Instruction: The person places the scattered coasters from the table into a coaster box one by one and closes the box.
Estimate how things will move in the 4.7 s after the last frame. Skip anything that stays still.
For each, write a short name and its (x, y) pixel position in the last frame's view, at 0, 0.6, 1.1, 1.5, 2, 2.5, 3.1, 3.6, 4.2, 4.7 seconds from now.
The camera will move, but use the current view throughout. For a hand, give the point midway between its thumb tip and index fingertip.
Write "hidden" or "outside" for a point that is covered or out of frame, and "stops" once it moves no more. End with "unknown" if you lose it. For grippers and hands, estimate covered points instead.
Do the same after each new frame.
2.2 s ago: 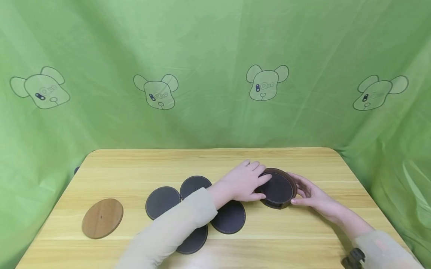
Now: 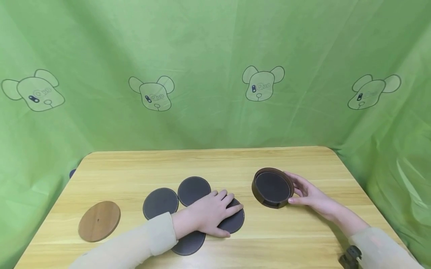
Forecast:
round black coaster: (227, 217) (227, 216) (233, 208) (240, 200) (248, 189) (258, 182) (267, 180) (273, 184) stops
left hand: (247, 219) (246, 218) (251, 210) (257, 203) (265, 192) (275, 184) (284, 182) (289, 186) (291, 189) (292, 192)

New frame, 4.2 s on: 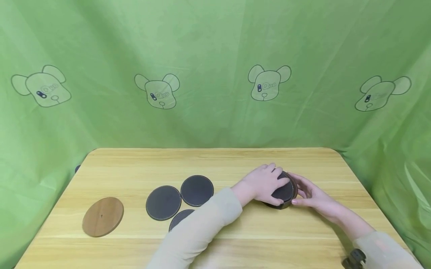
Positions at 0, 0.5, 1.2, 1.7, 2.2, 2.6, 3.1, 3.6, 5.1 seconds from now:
left hand: (294, 190) (295, 193) (290, 193) (279, 195) (258, 194) (245, 197) (235, 198) (229, 196) (221, 192)

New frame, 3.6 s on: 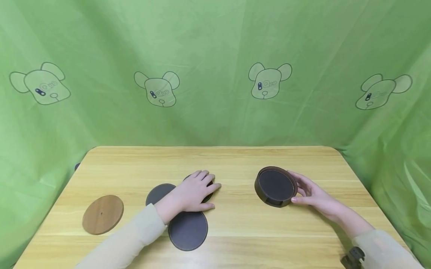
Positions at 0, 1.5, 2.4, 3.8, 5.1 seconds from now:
round black coaster: (197, 188) (198, 188) (203, 187) (227, 184) (262, 182)
left hand: (229, 194) (221, 190) (225, 189) (248, 187) (281, 186)

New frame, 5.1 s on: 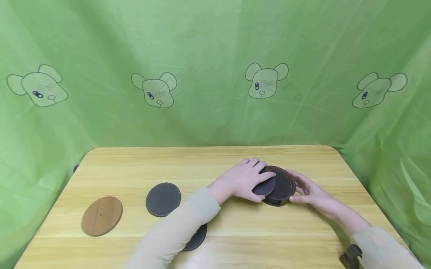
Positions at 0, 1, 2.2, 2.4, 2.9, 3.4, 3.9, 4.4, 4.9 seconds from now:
round black coaster: (260, 182) (275, 182) (277, 184) (277, 184) (278, 184) (277, 183) stops
left hand: (279, 185) (293, 185) (295, 188) (295, 188) (294, 189) (290, 188) (287, 188) (272, 193) (261, 201)

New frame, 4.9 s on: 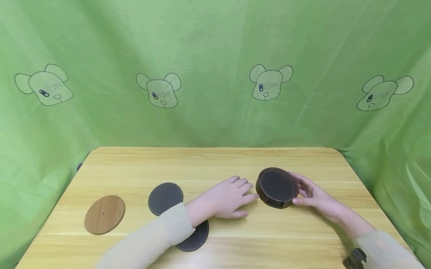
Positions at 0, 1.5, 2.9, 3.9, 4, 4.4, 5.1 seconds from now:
round black coaster: (191, 232) (191, 232) (195, 222) (196, 213) (198, 212) (210, 204) (227, 198)
left hand: (263, 203) (223, 229) (211, 232) (214, 226) (216, 225) (226, 219) (244, 211)

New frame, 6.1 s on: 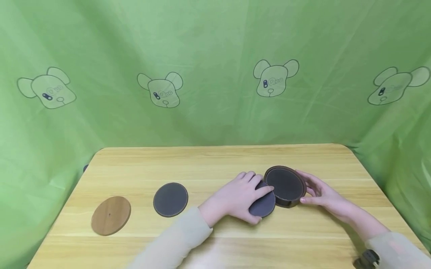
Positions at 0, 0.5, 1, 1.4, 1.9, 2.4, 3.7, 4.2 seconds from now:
round black coaster: (258, 199) (271, 194) (279, 188) (285, 185) stops
left hand: (276, 202) (288, 197) (295, 190) (301, 186) (304, 187) (305, 187) (304, 188) (297, 186)

